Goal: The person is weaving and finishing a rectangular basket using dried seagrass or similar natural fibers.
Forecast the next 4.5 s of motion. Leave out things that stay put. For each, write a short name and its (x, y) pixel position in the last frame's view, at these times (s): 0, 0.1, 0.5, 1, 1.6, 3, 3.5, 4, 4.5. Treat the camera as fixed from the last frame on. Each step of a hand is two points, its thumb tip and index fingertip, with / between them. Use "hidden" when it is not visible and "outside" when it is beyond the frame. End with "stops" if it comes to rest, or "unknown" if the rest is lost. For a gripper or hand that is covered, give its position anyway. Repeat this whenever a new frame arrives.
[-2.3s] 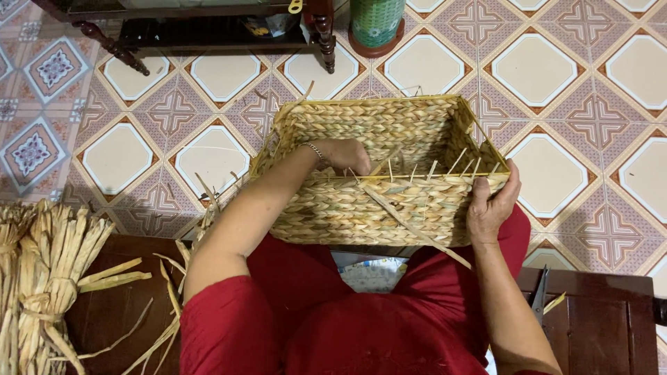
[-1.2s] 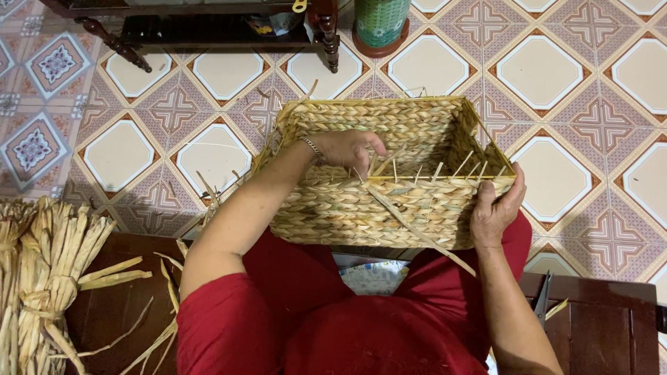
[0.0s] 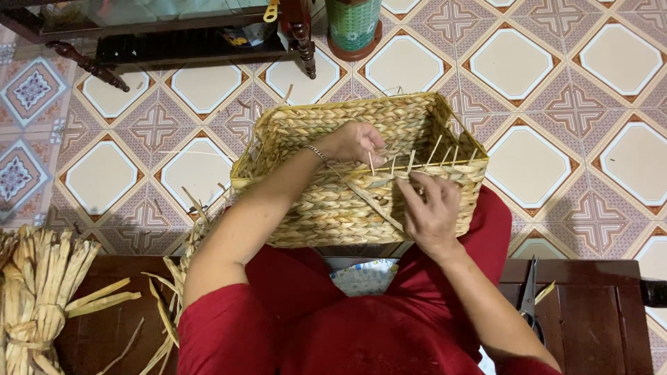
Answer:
dried seagrass weaving strand: (384, 214) (384, 214) (384, 214) (384, 214) (384, 214) (384, 214) (392, 249) (401, 224) (394, 180)
left hand: (380, 162)/(380, 151) (383, 159)/(378, 153) (384, 181)/(378, 177) (382, 182)/(373, 176) (352, 157)/(353, 169) (348, 171)/(362, 144) (353, 175)/(352, 173) (364, 168)/(363, 163) (376, 190)/(369, 183)
right hand: (409, 193)/(404, 181) (397, 191)/(394, 174) (390, 192)/(385, 176) (391, 195)/(386, 183) (387, 188)/(394, 179) (456, 239)/(477, 252) (428, 218)/(436, 216) (396, 199)/(396, 187) (402, 165)/(415, 168)

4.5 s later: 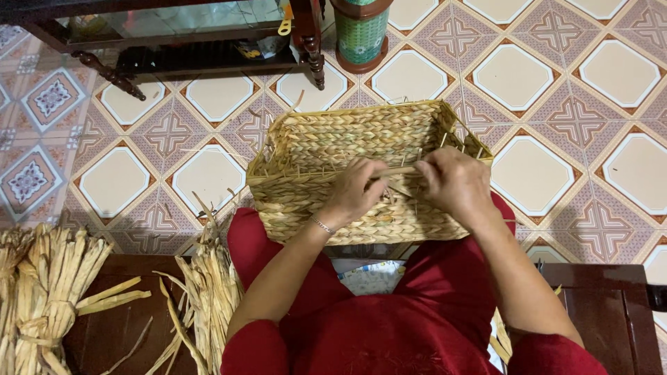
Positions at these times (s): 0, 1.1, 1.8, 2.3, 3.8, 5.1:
rectangular woven seagrass basket: (368, 173) (367, 171) (363, 173) (359, 171) (354, 175) (352, 174)
dried seagrass weaving strand: (422, 169) (443, 182) (442, 183) (439, 183) (455, 198) (463, 180)
left hand: (389, 190)/(382, 184) (386, 168)/(394, 164) (393, 178)/(391, 174) (397, 157)/(401, 133) (400, 180)/(401, 173) (411, 184)/(410, 170)
right hand: (417, 164)/(429, 168) (398, 186)/(405, 179) (407, 165)/(413, 168) (440, 176)/(448, 178) (433, 167)/(443, 168) (438, 166)/(459, 167)

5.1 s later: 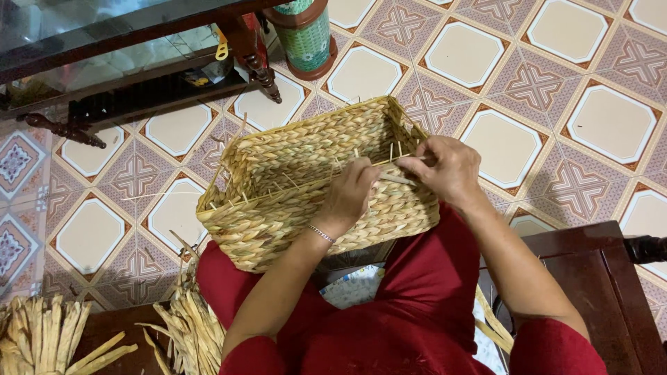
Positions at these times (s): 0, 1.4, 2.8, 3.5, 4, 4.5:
dried seagrass weaving strand: (398, 180) (426, 189) (417, 188) (420, 168) (415, 165) (434, 186)
left hand: (380, 183)/(375, 169) (390, 175)/(385, 170) (392, 169)/(392, 163) (397, 162)/(394, 158) (405, 172)/(402, 154) (394, 155)/(393, 161)
right hand: (400, 160)/(422, 158) (416, 154)/(438, 158) (414, 157)/(425, 153) (424, 168)/(436, 166) (419, 145)/(426, 150) (423, 166)/(425, 169)

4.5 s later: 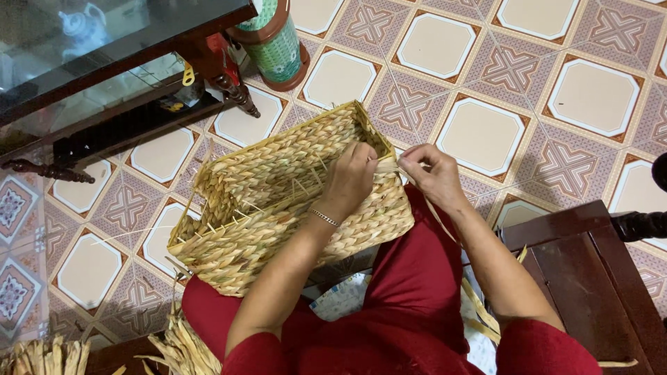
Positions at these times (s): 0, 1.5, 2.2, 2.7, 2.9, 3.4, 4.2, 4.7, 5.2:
rectangular woven seagrass basket: (294, 198) (291, 207) (292, 208) (290, 206) (290, 207) (289, 206) (288, 203) (291, 200) (279, 199)
dried seagrass weaving strand: (415, 182) (396, 190) (400, 195) (397, 190) (398, 190) (398, 181) (412, 144) (416, 141) (375, 117)
left hand: (372, 156)/(371, 162) (380, 176)/(388, 172) (381, 176)/(385, 175) (380, 167)/(372, 175) (381, 170)/(371, 171) (383, 152)/(380, 167) (385, 174)/(382, 184) (391, 166)/(385, 172) (353, 136)/(347, 149)
right hand: (402, 164)/(404, 166) (390, 189)/(388, 176) (409, 184)/(400, 177) (395, 173)/(393, 166) (392, 172)/(391, 166) (401, 159)/(402, 165) (438, 123)/(442, 125) (465, 136)/(463, 140) (426, 166)/(424, 166)

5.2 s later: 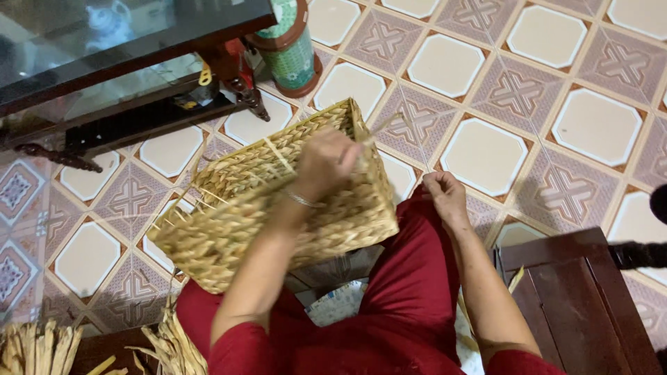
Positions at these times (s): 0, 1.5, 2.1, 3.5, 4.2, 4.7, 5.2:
rectangular woven seagrass basket: (283, 198) (331, 217) (324, 227) (337, 218) (339, 219) (333, 222) (336, 224)
dried seagrass weaving strand: (381, 127) (311, 249) (296, 258) (315, 238) (327, 237) (309, 250) (312, 253)
left hand: (359, 143)/(353, 156) (262, 241)/(262, 230) (275, 252)/(270, 251) (277, 247)/(283, 249) (297, 236)/(304, 225) (297, 239)/(310, 228) (308, 233)/(319, 226)
right hand: (428, 178)/(426, 179) (434, 231)/(442, 217) (316, 258)/(309, 257) (334, 236)/(357, 242) (368, 226)/(358, 224) (317, 250)/(306, 249) (323, 256)/(315, 254)

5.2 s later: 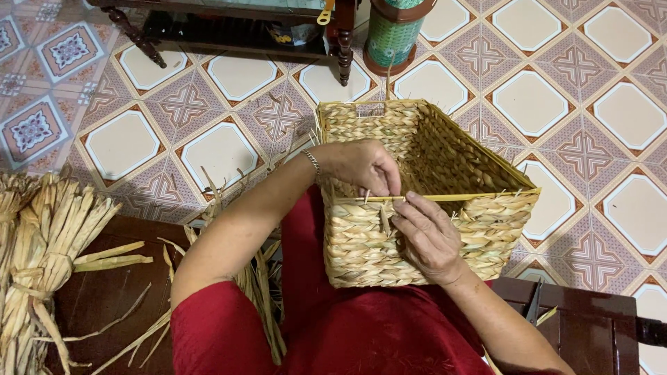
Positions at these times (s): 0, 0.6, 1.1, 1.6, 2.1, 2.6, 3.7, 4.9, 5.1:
dried seagrass weaving strand: (386, 216) (389, 215) (395, 183) (425, 197) (425, 205) (404, 216) (405, 198) (390, 197) hidden
left hand: (384, 195)/(394, 193) (392, 200)/(391, 199) (403, 157)/(401, 160) (434, 189)/(435, 190) (444, 164)/(442, 168) (405, 226)/(404, 209) (381, 206)/(383, 199) (380, 198)/(384, 196) (367, 191)/(360, 194)
right hand: (399, 221)/(398, 216) (392, 216)/(395, 209) (394, 219)/(401, 216) (419, 218)/(425, 212) (424, 201)/(435, 201) (409, 224)/(406, 223) (409, 206)/(415, 196) (386, 207)/(394, 202) (394, 200)/(407, 194)

